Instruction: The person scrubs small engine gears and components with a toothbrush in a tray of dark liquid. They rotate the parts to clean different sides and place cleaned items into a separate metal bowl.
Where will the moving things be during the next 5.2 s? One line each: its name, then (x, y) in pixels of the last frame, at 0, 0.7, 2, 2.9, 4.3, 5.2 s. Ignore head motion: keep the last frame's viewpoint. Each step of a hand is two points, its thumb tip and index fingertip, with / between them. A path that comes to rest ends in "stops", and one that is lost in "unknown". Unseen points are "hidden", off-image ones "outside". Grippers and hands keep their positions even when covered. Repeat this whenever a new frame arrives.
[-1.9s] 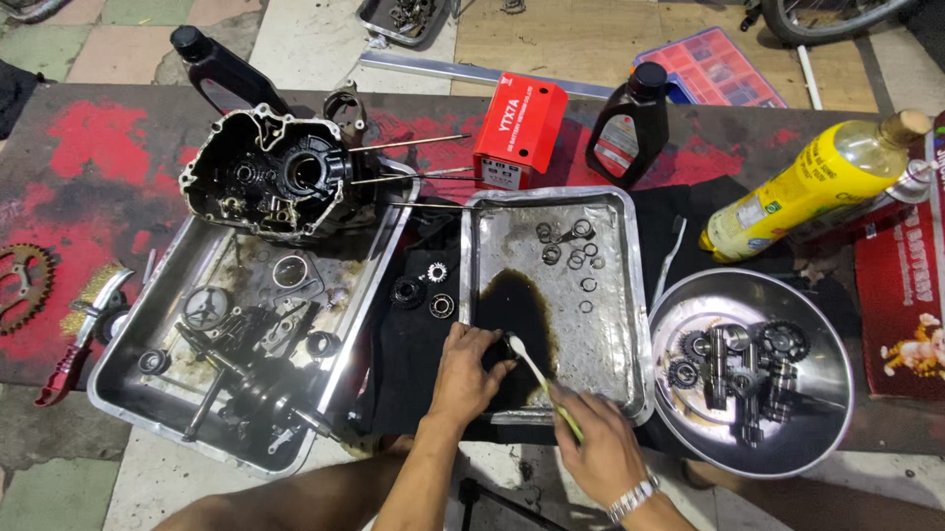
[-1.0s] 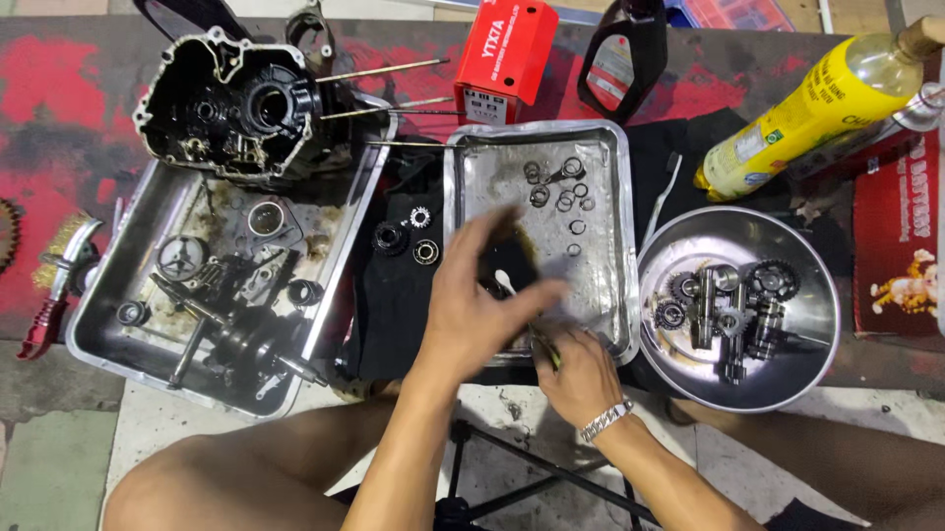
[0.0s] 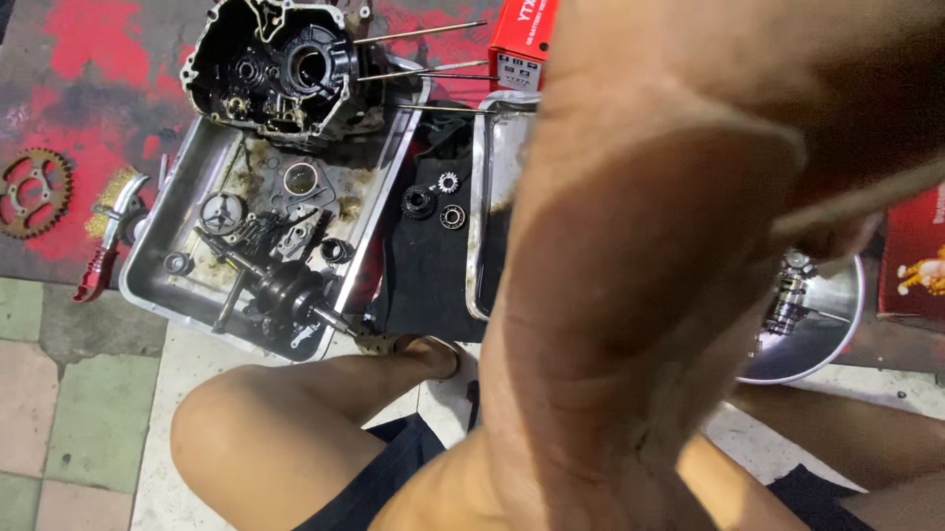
right hand: (555, 337)/(554, 315) (575, 316)/(573, 291) (570, 325)/(568, 296) (565, 321)/(563, 291) (587, 306)/(587, 283) (570, 317)/(568, 291)

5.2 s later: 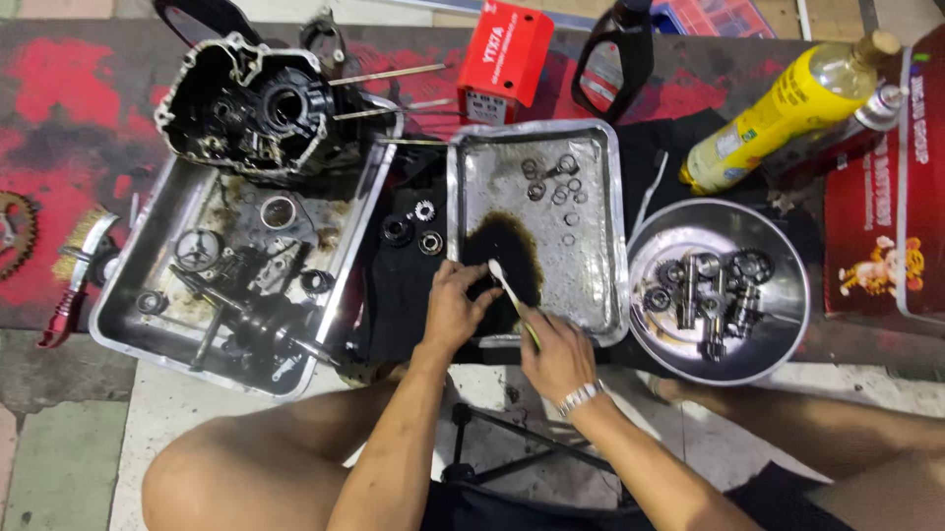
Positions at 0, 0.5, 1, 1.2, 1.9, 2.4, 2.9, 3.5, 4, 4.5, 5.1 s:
green and white toothbrush: (521, 311) (529, 315) (533, 313) (530, 315) (532, 324) (529, 313) (537, 311) (539, 294) (517, 301) (519, 307) (527, 292)
small dark metal gear: (486, 280) (491, 275) (499, 275) (498, 276) (502, 274) (502, 276) (491, 275) (495, 268) (490, 270) (488, 265) (491, 260)
right hand: (529, 337)/(525, 311) (531, 331)/(529, 305) (533, 329)/(535, 312) (528, 327)/(531, 311) (530, 330)/(533, 319) (528, 325)/(530, 309) (537, 326)/(539, 311) (535, 306)/(540, 288) (518, 317)/(517, 295) (520, 323)/(517, 299) (532, 304)/(527, 294)

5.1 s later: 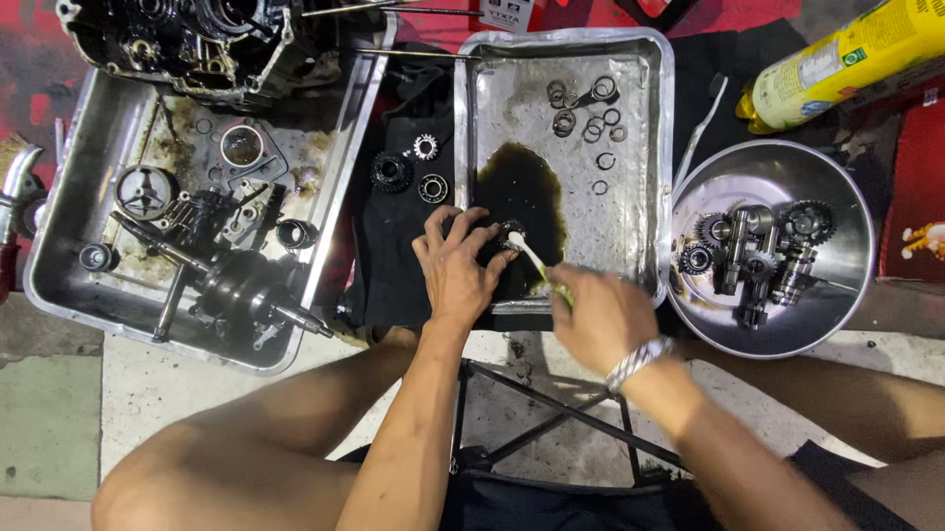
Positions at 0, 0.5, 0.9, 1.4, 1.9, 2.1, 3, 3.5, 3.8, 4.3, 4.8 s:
green and white toothbrush: (552, 279) (532, 229) (611, 255) (603, 288) (597, 281) (592, 281) (579, 291) (574, 297) (565, 310) (554, 306) (544, 299)
small dark metal gear: (508, 236) (511, 236) (518, 237) (519, 236) (519, 241) (519, 244) (512, 252) (516, 258) stops
left hand: (513, 258)/(495, 232) (515, 258)/(498, 232) (520, 262)/(501, 222) (519, 266)/(504, 225) (522, 271)/(512, 226) (523, 270)/(513, 225) (517, 274)/(498, 246) (516, 278)/(508, 233) (521, 274)/(502, 242) (520, 273)/(497, 248) (519, 274)/(497, 251)
right hand: (559, 295)/(551, 279) (560, 235)/(572, 232) (604, 264)/(592, 250) (605, 305)/(605, 278) (607, 310)/(608, 287) (604, 310)/(605, 289) (585, 308)/(588, 283) (578, 317)/(575, 286) (572, 331)/(564, 298) (559, 331)/(554, 296) (552, 329)/(547, 294)

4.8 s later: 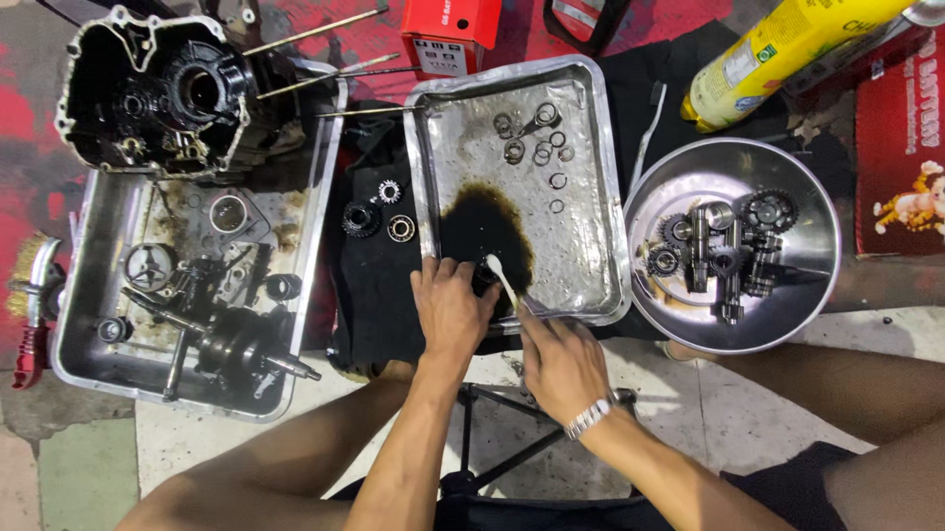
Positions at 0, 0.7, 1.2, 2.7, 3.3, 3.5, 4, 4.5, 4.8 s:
green and white toothbrush: (520, 310) (527, 319) (524, 316) (525, 311) (522, 311) (527, 322) (517, 308) (539, 301) (549, 303)
left hand: (496, 288)/(472, 269) (497, 288)/(472, 271) (494, 287)/(472, 265) (495, 287)/(473, 262) (496, 284)/(474, 261) (496, 287)/(473, 263) (493, 284)/(472, 258) (483, 286)/(475, 252) (475, 278)/(472, 243)
right hand: (529, 337)/(522, 305) (532, 339)/(526, 308) (531, 338)/(525, 306) (530, 337)/(526, 305) (528, 335)/(524, 305) (530, 342)/(525, 309) (524, 329)/(518, 297) (542, 320)/(538, 291) (548, 318)/(549, 292)

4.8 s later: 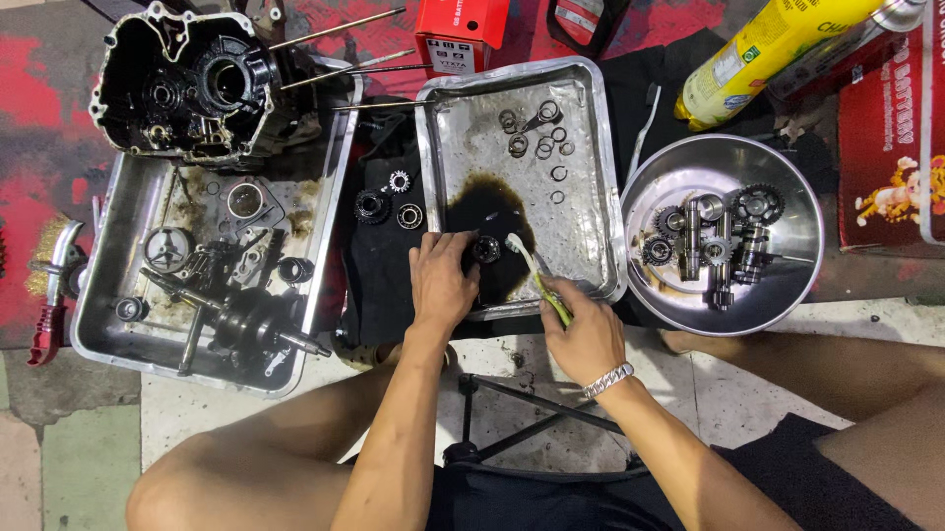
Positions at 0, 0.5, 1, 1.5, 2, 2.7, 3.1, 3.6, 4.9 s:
green and white toothbrush: (545, 289) (530, 286) (526, 286) (515, 279) (529, 281) (536, 275) (529, 272) (522, 271) (536, 280)
right hand: (544, 303)/(545, 279) (534, 306)/(535, 280) (529, 300)/(525, 273) (522, 297)/(518, 271) (534, 301)/(528, 271) (544, 295)/(533, 267) (539, 290)/(529, 265) (530, 288)/(523, 261) (539, 299)/(537, 271)

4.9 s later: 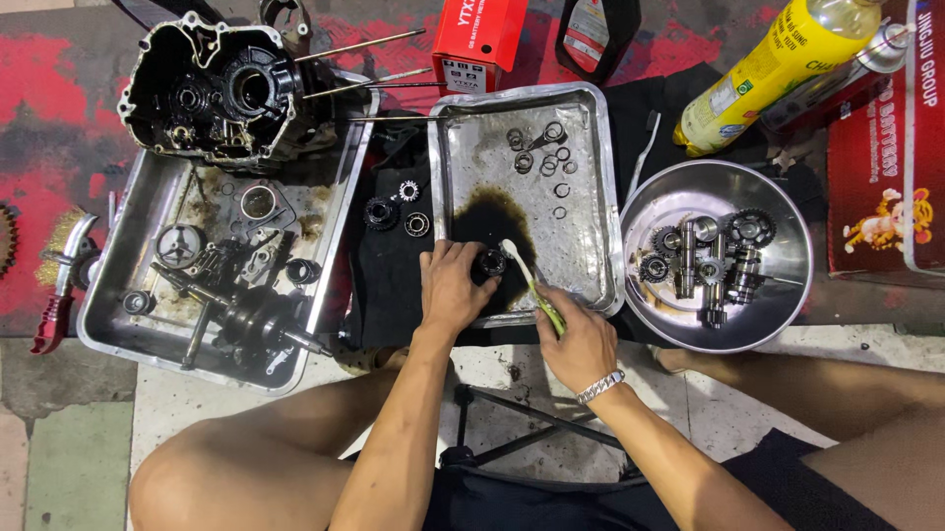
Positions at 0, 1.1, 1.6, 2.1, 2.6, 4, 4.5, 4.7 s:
green and white toothbrush: (537, 294) (533, 301) (532, 298) (535, 310) (525, 294) (526, 298) (570, 282) (569, 265)
small dark metal gear: (490, 263) (493, 260) (491, 262) (491, 265) (492, 261) (490, 268) (500, 258) (520, 259)
left hand: (496, 284)/(482, 251) (501, 276)/(487, 250) (502, 276)/(486, 251) (502, 277)/(486, 251) (501, 274)/(486, 248) (503, 277)/(485, 252) (502, 284)/(491, 241) (522, 290)/(507, 240)
right hand: (539, 312)/(539, 285) (537, 318)/(531, 289) (537, 316)/(531, 288) (538, 325)/(532, 294) (530, 312)/(527, 286) (532, 315)/(527, 289) (577, 302)/(571, 276) (591, 301)/(581, 277)

